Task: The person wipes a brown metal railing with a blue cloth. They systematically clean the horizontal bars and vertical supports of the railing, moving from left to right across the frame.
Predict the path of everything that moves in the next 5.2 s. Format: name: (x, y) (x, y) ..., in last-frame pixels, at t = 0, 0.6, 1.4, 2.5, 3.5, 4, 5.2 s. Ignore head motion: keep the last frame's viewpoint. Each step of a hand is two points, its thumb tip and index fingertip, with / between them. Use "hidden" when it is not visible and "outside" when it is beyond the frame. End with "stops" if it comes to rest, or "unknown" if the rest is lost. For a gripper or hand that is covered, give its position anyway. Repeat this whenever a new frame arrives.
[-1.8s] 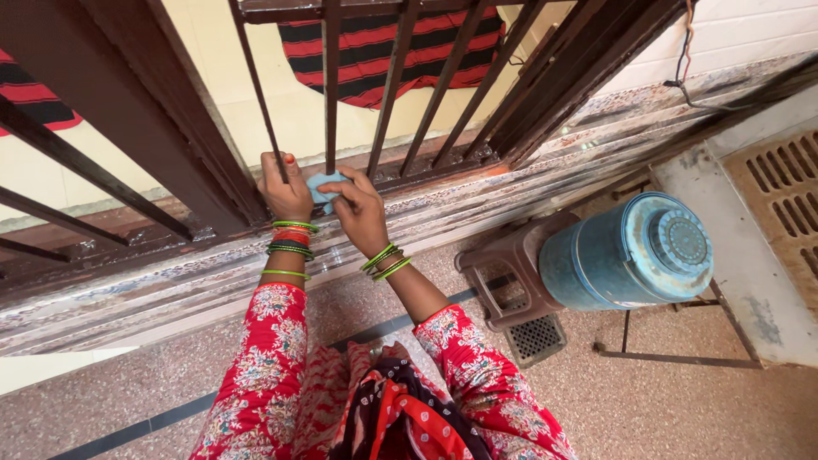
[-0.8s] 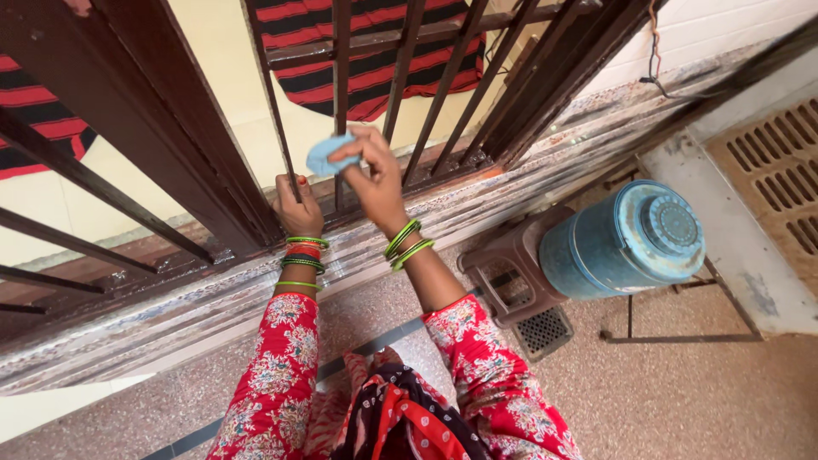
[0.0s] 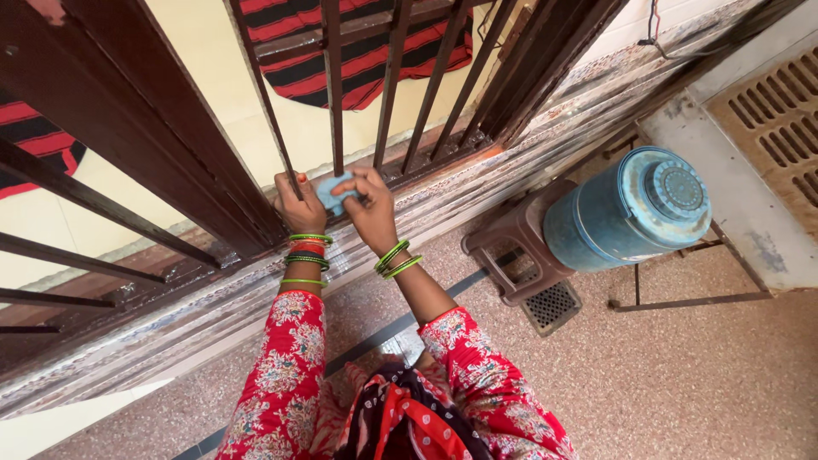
light blue cloth: (335, 192) (344, 92) (358, 189) (387, 87) (406, 160) (405, 160) (488, 9)
left hand: (301, 173)/(300, 179) (304, 172)/(302, 177) (305, 169)/(303, 175) (305, 166)/(305, 172) (408, 155)/(395, 131) (405, 126)/(406, 124) (404, 125)/(403, 122)
right hand: (347, 199)/(337, 192) (362, 120)/(357, 91) (369, 193)/(365, 184) (392, 104)/(379, 82) (400, 191)/(400, 178) (402, 174)/(399, 158) (490, 48)/(492, 18)

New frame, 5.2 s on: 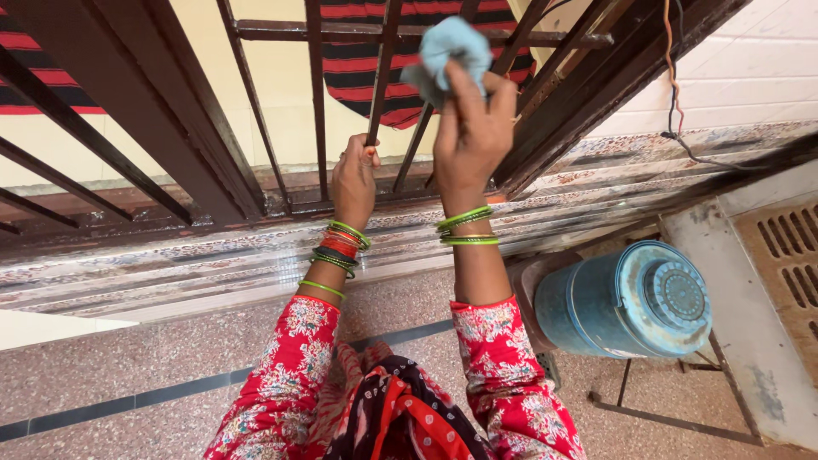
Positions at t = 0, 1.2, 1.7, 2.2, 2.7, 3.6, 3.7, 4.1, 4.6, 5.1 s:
light blue cloth: (451, 54) (400, 189) (431, 105) (417, 103) (392, 186) (439, 66) (428, 81) (406, 165) (422, 175) (504, 51)
right hand: (450, 92)/(451, 62) (397, 203)/(397, 191) (416, 146)/(425, 120) (408, 135)/(415, 114) (385, 210)/(390, 190) (411, 112)/(432, 76) (412, 123)/(425, 91) (410, 176)/(412, 175) (429, 187)/(430, 176) (491, 89)/(512, 58)

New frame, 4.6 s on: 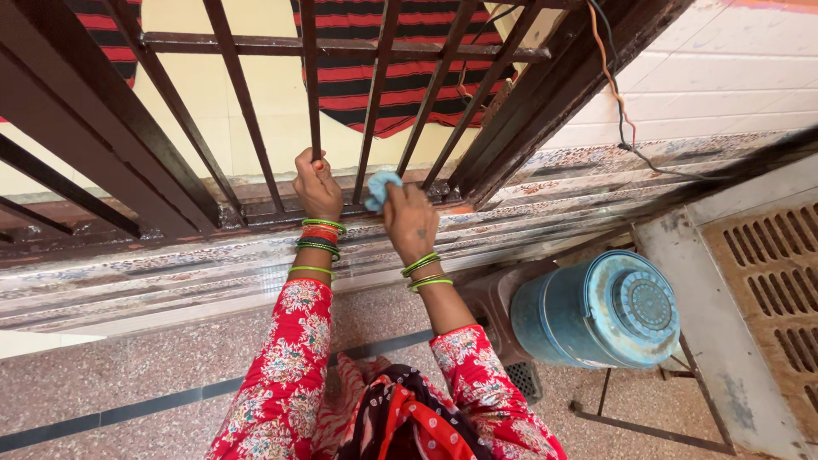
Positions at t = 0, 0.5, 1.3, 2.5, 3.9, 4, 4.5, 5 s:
light blue cloth: (381, 188) (441, 67) (388, 185) (457, 137) (422, 190) (426, 189) (493, 86) (443, 180)
left hand: (317, 158)/(319, 151) (316, 158)/(318, 150) (355, 178)/(328, 166) (402, 174)/(392, 179) stops
right hand: (388, 199)/(390, 188) (432, 104)/(448, 74) (391, 217)/(389, 195) (455, 151)/(460, 141) (420, 201)/(429, 201) (426, 197)/(438, 195) (496, 110)/(502, 85) (451, 188)/(451, 171)

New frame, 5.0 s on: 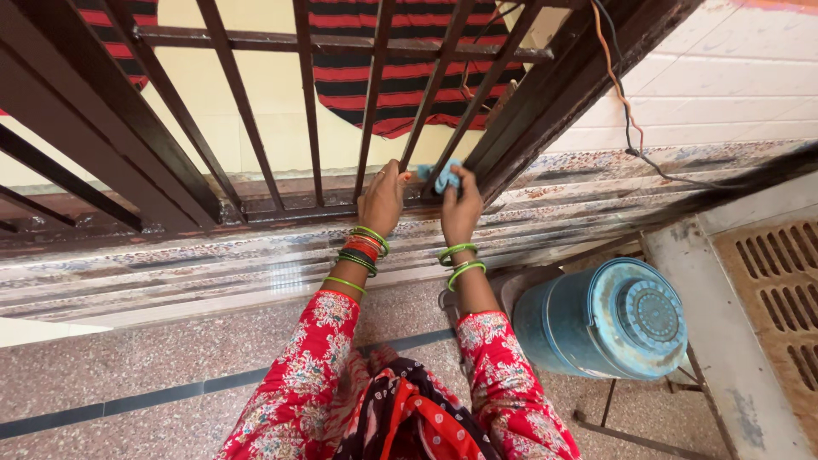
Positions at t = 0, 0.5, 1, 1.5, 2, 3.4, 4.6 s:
light blue cloth: (444, 176) (454, 171) (510, 94) (456, 180) (455, 192) (549, 89) (457, 182)
left hand: (406, 173)/(395, 176) (407, 172)/(396, 177) (402, 173)/(391, 177) (418, 196)/(412, 187) (443, 189)/(431, 174) (435, 185)/(430, 178) (428, 181)/(424, 176)
right hand: (452, 186)/(453, 168) (459, 189)/(462, 162) (522, 110)/(518, 77) (468, 203)/(462, 180) (453, 221)/(461, 196) (544, 105)/(565, 80) (452, 190)/(464, 180)

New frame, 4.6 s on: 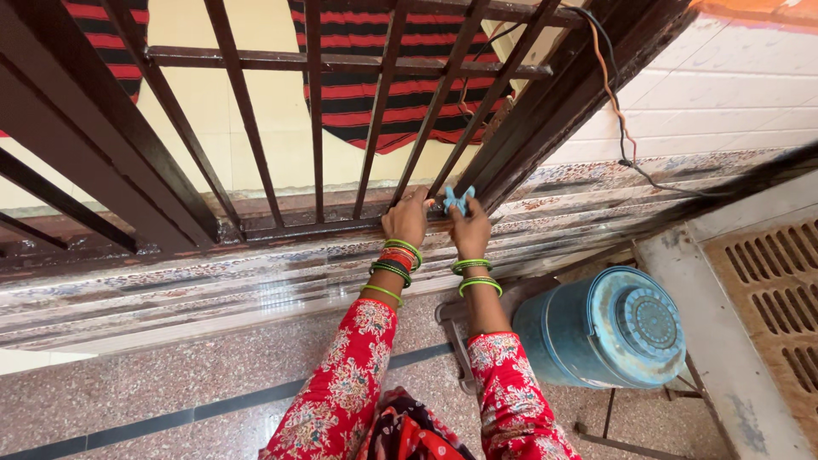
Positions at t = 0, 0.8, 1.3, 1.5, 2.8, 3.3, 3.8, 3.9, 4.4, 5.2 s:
light blue cloth: (458, 199) (552, 91) (488, 157) (473, 180) (556, 92) (467, 188) (449, 210) (447, 209) (440, 193) (419, 211)
left hand: (430, 200)/(425, 195) (427, 198)/(422, 195) (426, 198)/(423, 194) (426, 199)/(423, 193) (431, 199)/(424, 196) (427, 199)/(421, 192) (428, 199)/(421, 191) (428, 197)/(422, 192) (427, 197)/(422, 194) (389, 202)/(385, 196)
right hand: (453, 207)/(464, 196) (527, 110)/(573, 84) (478, 163)/(483, 159) (462, 185)/(474, 181) (526, 107)/(567, 87) (460, 192)/(469, 185) (441, 221)/(450, 223) (439, 219)/(448, 221) (431, 210)/(437, 202) (426, 211)/(424, 197)

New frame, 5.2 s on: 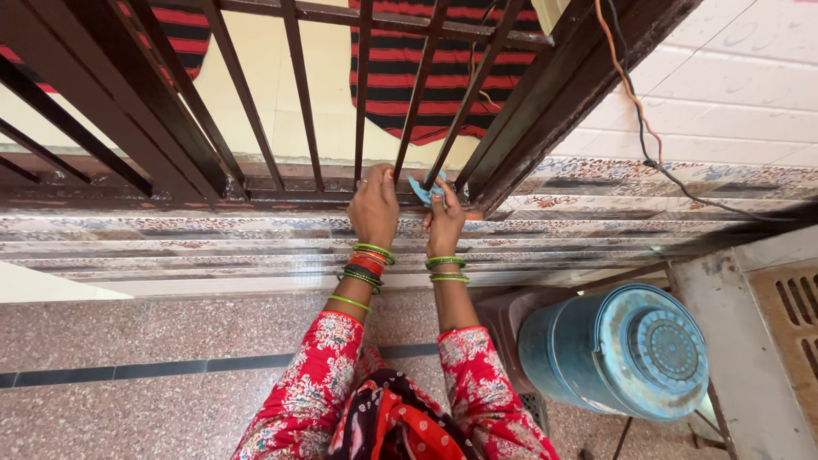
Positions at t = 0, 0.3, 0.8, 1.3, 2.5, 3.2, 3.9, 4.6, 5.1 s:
light blue cloth: (428, 190) (442, 160) (475, 95) (421, 190) (451, 119) (412, 195) (386, 193) (396, 135) (408, 94)
left hand: (391, 172)/(389, 167) (400, 170)/(387, 153) (390, 175)/(387, 172) (399, 185)/(387, 178) (371, 180)/(368, 177) (355, 161)/(344, 158) (352, 166)/(346, 160) (349, 160)/(345, 155) (351, 159)/(346, 154)
right hand: (436, 192)/(436, 177) (450, 167)/(454, 153) (466, 96)/(502, 66) (422, 189)/(438, 172) (436, 120)/(469, 99) (410, 200)/(431, 185) (388, 202)/(398, 174) (398, 137)/(411, 114) (404, 99)/(426, 68)

